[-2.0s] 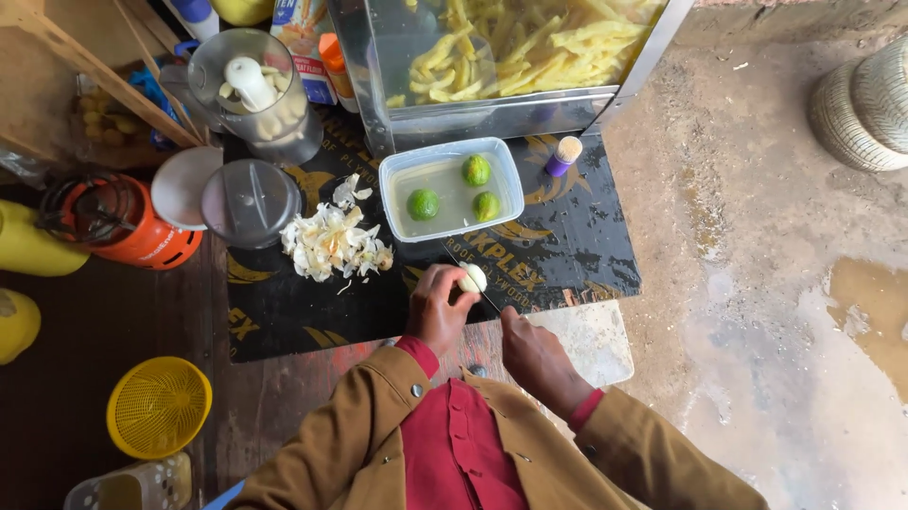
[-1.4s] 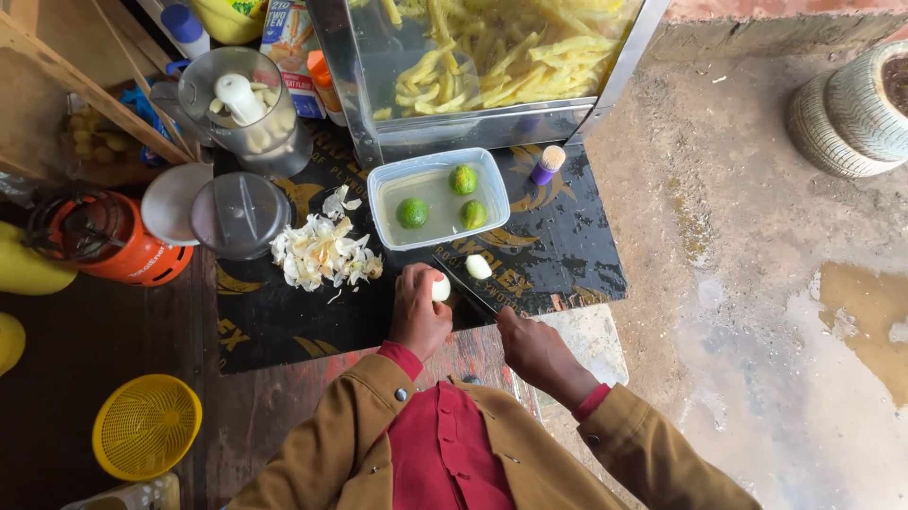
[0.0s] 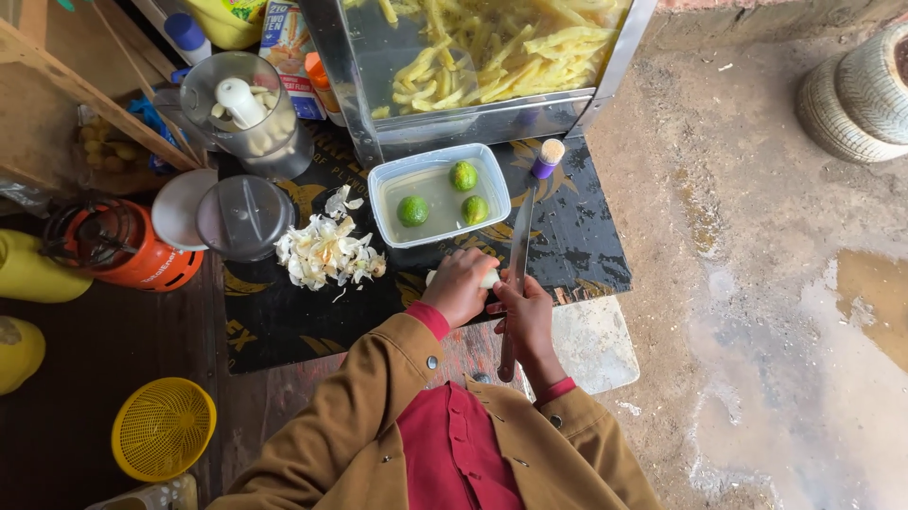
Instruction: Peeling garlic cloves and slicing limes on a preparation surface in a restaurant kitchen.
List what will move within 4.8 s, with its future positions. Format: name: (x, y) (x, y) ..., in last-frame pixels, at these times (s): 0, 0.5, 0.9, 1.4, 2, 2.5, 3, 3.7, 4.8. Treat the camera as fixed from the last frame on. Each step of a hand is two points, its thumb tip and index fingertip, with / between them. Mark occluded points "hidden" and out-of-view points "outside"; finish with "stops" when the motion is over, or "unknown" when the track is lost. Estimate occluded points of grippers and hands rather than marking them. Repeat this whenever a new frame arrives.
kitchen knife with dark handle: (518, 269) (567, 247) (568, 260) (574, 272) (589, 290) (535, 267) (521, 294) (490, 293) (485, 293)
peeled white garlic half: (490, 279) (512, 270) (517, 274) (523, 289) (538, 298) (480, 282) (487, 290) (481, 288) (471, 276)
left hand: (483, 288)/(496, 264) (510, 285)/(508, 261) (511, 280)/(504, 274) (473, 229)/(469, 224) (438, 195)/(427, 188) (488, 279)/(490, 261) (484, 297)/(486, 276) (472, 296)/(478, 292) (467, 290)/(467, 291)
right hand: (498, 285)/(501, 278) (514, 275)/(534, 266) (516, 280)/(532, 267) (529, 289)/(545, 273) (542, 293)/(559, 283) (489, 282)/(506, 277) (523, 343)/(529, 315) (525, 358)/(502, 308) (538, 362)/(505, 311)

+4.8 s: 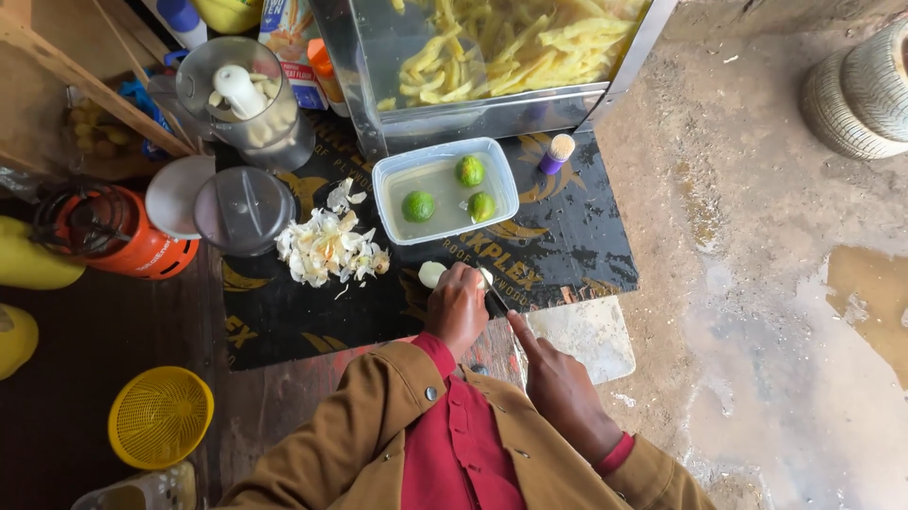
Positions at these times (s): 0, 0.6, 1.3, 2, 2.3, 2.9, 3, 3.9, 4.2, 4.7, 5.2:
kitchen knife with dark handle: (495, 295) (485, 298) (481, 295) (523, 294) (502, 288) (499, 285) (496, 283) (520, 291) (538, 288) (547, 288) (549, 291)
peeled white garlic half: (484, 279) (484, 283) (483, 279) (487, 287) (485, 280) (486, 280) (485, 282) (489, 281) (494, 295) (492, 281) (490, 267)
left hand: (476, 291)/(476, 292) (474, 289)/(475, 297) (466, 286)/(470, 298) (468, 286)/(491, 284) (480, 292)/(482, 277) (480, 290)/(479, 280) (479, 289)/(477, 284) (484, 295)/(490, 265) (505, 301)/(498, 267) (493, 288)/(496, 278) (496, 276)/(493, 264)
right hand: (548, 366)/(516, 313) (534, 365)/(504, 314) (524, 364)/(496, 312) (547, 363)/(536, 311) (529, 359)/(515, 309) (525, 352)/(509, 306) (522, 347)/(506, 301) (551, 357)/(537, 307) (557, 351)/(551, 300) (564, 353)/(559, 304) (561, 348)/(559, 299)

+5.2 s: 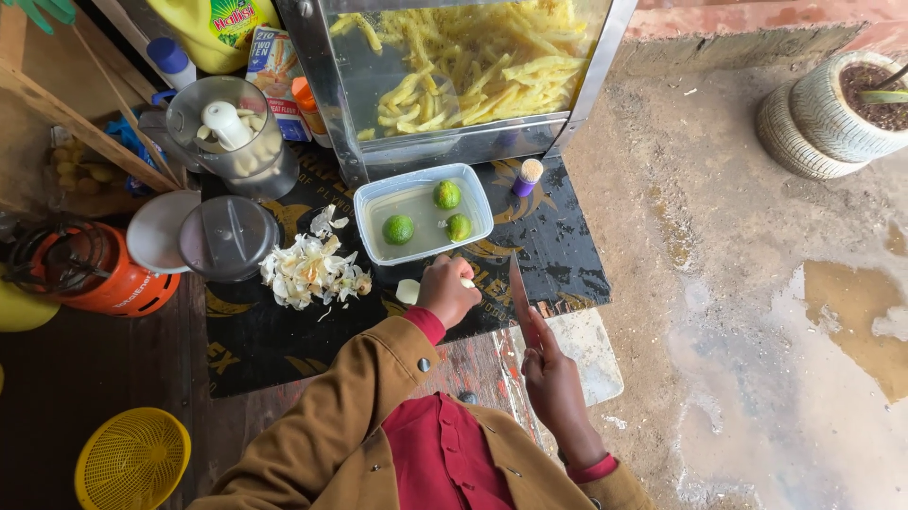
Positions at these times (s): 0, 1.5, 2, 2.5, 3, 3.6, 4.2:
kitchen knife with dark handle: (522, 302) (520, 295) (499, 293) (497, 297) (499, 300) (478, 298) (459, 308)
peeled white garlic half: (409, 290) (409, 290) (409, 290) (409, 290) (409, 290) (409, 290) (434, 302)
left hand: (473, 292)/(470, 281) (184, 124)/(195, 104) (185, 125)/(180, 108) (298, 219)/(311, 213) (290, 189)/(298, 189) (354, 246)/(369, 251) (436, 286)/(425, 289)
right hand: (535, 356)/(532, 309) (527, 348)/(531, 301) (508, 352)/(512, 303) (504, 350)/(507, 304) (505, 355)/(511, 309) (487, 352)/(491, 306) (479, 363)/(473, 317)

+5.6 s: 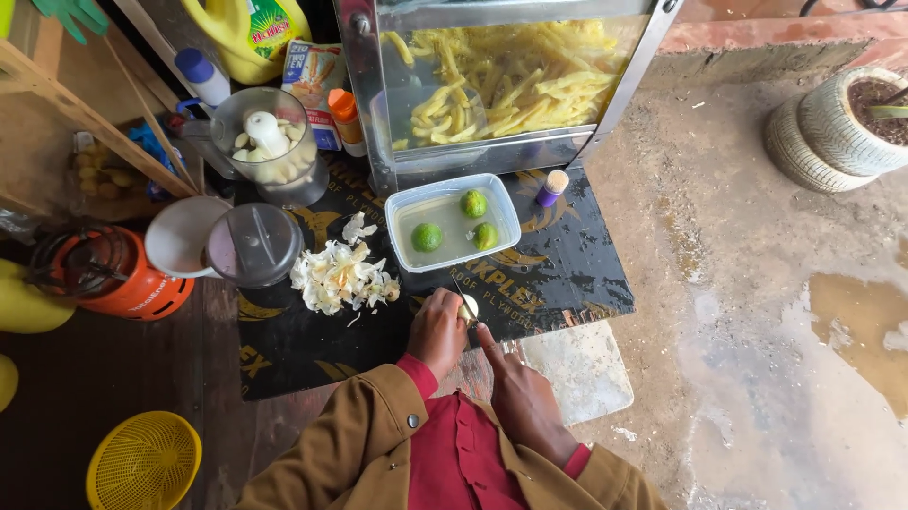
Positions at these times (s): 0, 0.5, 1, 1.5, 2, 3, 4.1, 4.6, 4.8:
kitchen knife with dark handle: (471, 313) (468, 312) (496, 314) (482, 313) (483, 314) (477, 316) (548, 313) (530, 312) (524, 308)
peeled white garlic half: (468, 307) (462, 309) (475, 309) (485, 313) (486, 312) (484, 310) (480, 303) (472, 282) (392, 196)
left hand: (456, 319)/(459, 314) (456, 321)/(456, 310) (461, 312)/(463, 313) (471, 313)/(472, 319) (475, 316)/(471, 319) (466, 319)/(466, 318) (484, 312)/(489, 297) (464, 276)/(472, 261) (373, 192)/(383, 178)
right hand: (511, 376)/(483, 328) (506, 372)/(482, 325) (516, 375)/(508, 330) (506, 374)/(492, 325) (506, 379)/(490, 326) (502, 380)/(484, 328) (544, 368)/(555, 319) (528, 362)/(540, 317) (524, 361)/(534, 315)

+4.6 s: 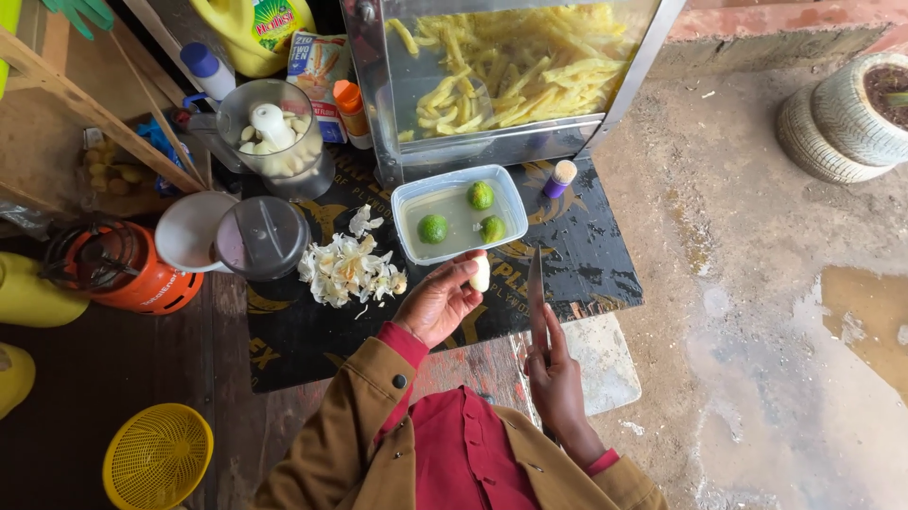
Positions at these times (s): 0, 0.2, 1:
kitchen knife with dark handle: (538, 302) (531, 298) (511, 302)
peeled white garlic half: (480, 272) (398, 186) hidden
left hand: (471, 266)/(479, 251) (380, 182)/(389, 168) (257, 143)/(263, 135)
right hand: (536, 352)/(548, 307) (531, 351)/(541, 306) (518, 355)/(520, 309)

